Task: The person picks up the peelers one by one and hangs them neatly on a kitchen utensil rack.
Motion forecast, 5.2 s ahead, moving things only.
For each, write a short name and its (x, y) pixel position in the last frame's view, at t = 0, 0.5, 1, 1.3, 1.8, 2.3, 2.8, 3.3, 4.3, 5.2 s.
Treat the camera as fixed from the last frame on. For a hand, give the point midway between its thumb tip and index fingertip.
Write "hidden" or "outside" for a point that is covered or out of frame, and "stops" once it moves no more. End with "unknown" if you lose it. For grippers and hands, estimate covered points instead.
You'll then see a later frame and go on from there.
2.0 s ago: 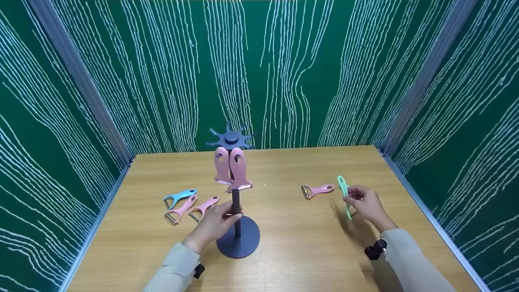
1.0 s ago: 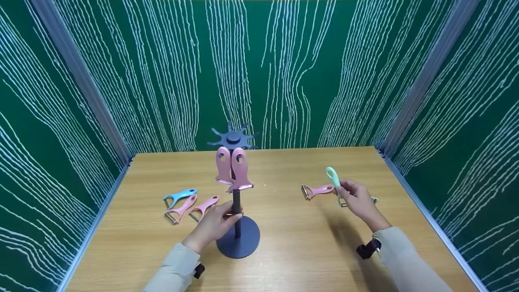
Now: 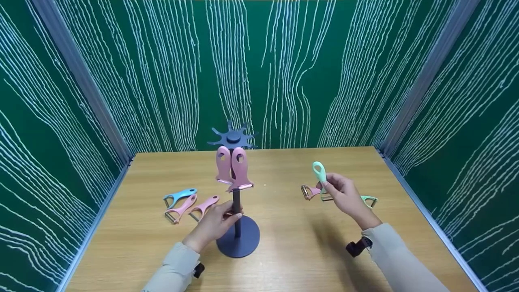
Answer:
mint green peeler: (323, 179) (313, 175) (304, 171) (299, 168) (293, 165) (284, 165) (275, 163) (267, 160) (254, 166) (252, 167)
right hand: (331, 180) (321, 176) (312, 172) (307, 169) (301, 166) (293, 165) (285, 162) (278, 155) (269, 158) (314, 152)

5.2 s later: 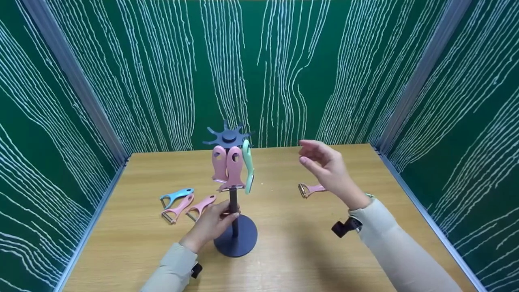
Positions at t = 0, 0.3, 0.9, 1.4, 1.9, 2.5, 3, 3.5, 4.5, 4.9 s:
mint green peeler: (371, 196) (371, 196) (371, 196) (371, 196) (371, 196) (371, 196) (371, 196) (371, 196) (347, 187) (349, 187)
right hand: (311, 150) (320, 151) (334, 157) (342, 163) (349, 167) (358, 173) (360, 180) (359, 181) (362, 189) (364, 194)

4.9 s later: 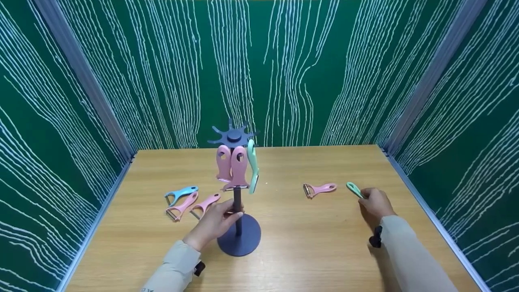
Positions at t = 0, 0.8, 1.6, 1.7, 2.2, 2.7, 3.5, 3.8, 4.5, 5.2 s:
mint green peeler: (357, 191) (355, 197) (356, 196) (356, 196) (352, 195) (345, 192) (340, 189) (337, 191) (331, 186) (321, 183)
right hand: (371, 196) (369, 200) (366, 196) (366, 196) (362, 194) (356, 192) (352, 189) (348, 187) (341, 182) (331, 179)

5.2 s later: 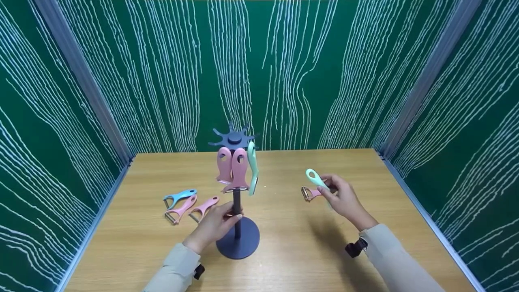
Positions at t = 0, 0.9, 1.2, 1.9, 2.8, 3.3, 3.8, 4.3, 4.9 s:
mint green peeler: (320, 183) (309, 180) (308, 180) (305, 180) (300, 178) (297, 175) (291, 172) (287, 168) (283, 160)
right hand: (329, 182) (318, 179) (316, 179) (313, 178) (309, 175) (305, 172) (299, 169) (296, 165) (292, 156)

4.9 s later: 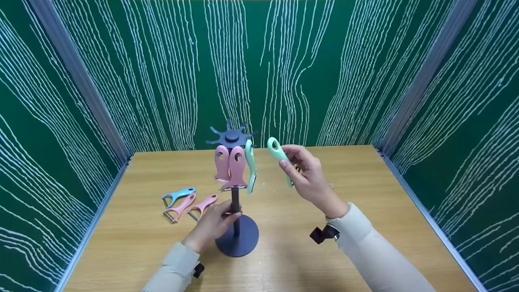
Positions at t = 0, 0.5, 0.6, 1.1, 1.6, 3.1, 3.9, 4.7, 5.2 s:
mint green peeler: (281, 157) (275, 150) (273, 147) (264, 142) (257, 145) (255, 162) stops
right hand: (291, 154) (284, 147) (283, 145) (274, 143) (268, 148) (305, 153) (323, 159) (332, 164) (336, 171)

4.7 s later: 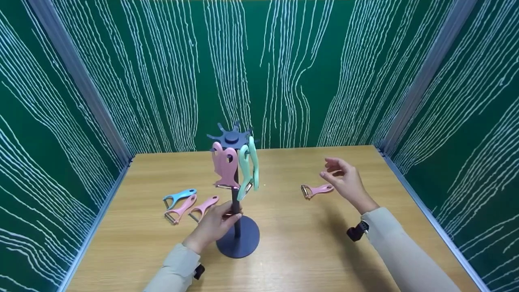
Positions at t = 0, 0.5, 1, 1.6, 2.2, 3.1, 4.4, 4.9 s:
right hand: (332, 165) (337, 172) (337, 178) (336, 182) (335, 186) (332, 191) (331, 185) (327, 178)

